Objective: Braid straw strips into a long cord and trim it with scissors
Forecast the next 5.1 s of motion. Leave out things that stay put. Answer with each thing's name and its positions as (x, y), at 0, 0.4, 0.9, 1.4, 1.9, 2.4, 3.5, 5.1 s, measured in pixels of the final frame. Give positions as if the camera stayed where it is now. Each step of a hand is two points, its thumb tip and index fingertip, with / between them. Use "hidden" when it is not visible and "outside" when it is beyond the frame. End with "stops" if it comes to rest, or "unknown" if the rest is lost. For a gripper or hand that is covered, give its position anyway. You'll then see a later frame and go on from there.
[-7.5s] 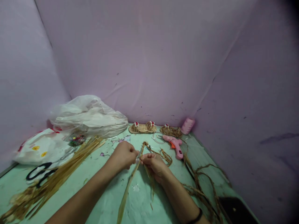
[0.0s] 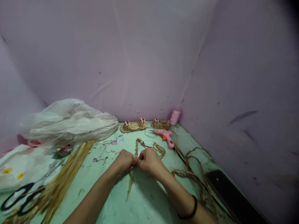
flat straw strip: hidden (133, 196) (126, 193) (121, 194) (121, 196) hidden (119, 199) hidden
left hand: (135, 163)/(135, 165) (136, 163)/(133, 168) (135, 160)/(130, 160) (136, 162)/(137, 165) (134, 163)/(134, 165) (144, 175)/(146, 173) (136, 166)/(136, 169) (139, 174)/(136, 177)

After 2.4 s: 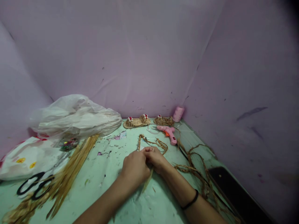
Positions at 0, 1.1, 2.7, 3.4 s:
left hand: (146, 168)/(148, 167) (139, 160)/(139, 162) (142, 167)/(139, 170) (145, 163)/(143, 165)
right hand: (142, 157)/(140, 157) (143, 159)/(143, 162) (144, 161)/(143, 161) (147, 161)/(146, 164)

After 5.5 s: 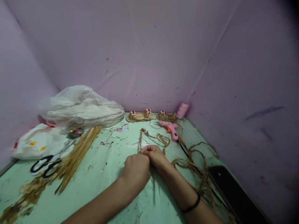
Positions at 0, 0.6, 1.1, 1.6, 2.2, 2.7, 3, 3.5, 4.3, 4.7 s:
long straw strip: hidden hidden hidden hidden hidden hidden (79, 147) (86, 150) (113, 178) (115, 175)
right hand: (142, 154)/(142, 154) (140, 154)/(141, 155) (142, 158)/(141, 161) (141, 154)/(141, 157) stops

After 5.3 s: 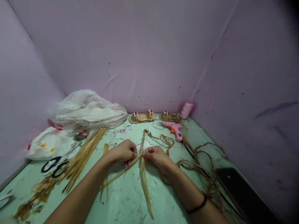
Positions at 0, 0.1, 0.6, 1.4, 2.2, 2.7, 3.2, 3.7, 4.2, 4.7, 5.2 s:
long straw strip: (119, 175) (119, 175) (120, 188) (152, 189) (163, 186) (162, 184) (160, 182) (158, 180) (162, 207) hidden hidden
left hand: (135, 158)/(136, 159) (136, 158)/(137, 159) (137, 158)/(139, 161) (148, 158)/(143, 161) (141, 159)/(141, 161) (141, 158)/(141, 160) (138, 160)/(139, 161) (142, 159)/(141, 160) (140, 162)/(141, 163) (137, 163)/(138, 168) unknown
right hand: (143, 156)/(144, 158) (143, 156)/(144, 158) (143, 156)/(144, 158) (144, 157)/(145, 159) (144, 157)/(144, 160) (146, 160)/(144, 162) (144, 165)/(140, 170) (144, 155)/(143, 157) (141, 160)/(142, 162) (141, 157)/(142, 162) (143, 156)/(144, 159)

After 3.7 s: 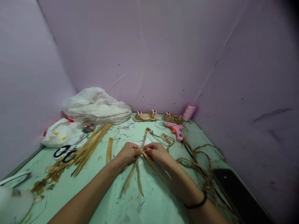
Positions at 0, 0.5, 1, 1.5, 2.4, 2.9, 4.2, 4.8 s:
long straw strip: (157, 172) (159, 196) hidden hidden hidden hidden hidden hidden
left hand: (143, 152)/(142, 153) (142, 155)/(142, 156) (139, 156)/(139, 160) unknown
right hand: (146, 150)/(145, 151) (142, 154)/(143, 156) (143, 151)/(143, 156) (144, 150)/(145, 153) (151, 159)/(152, 159) (153, 164)/(154, 169) (149, 152)/(149, 152) (146, 156)/(145, 158)

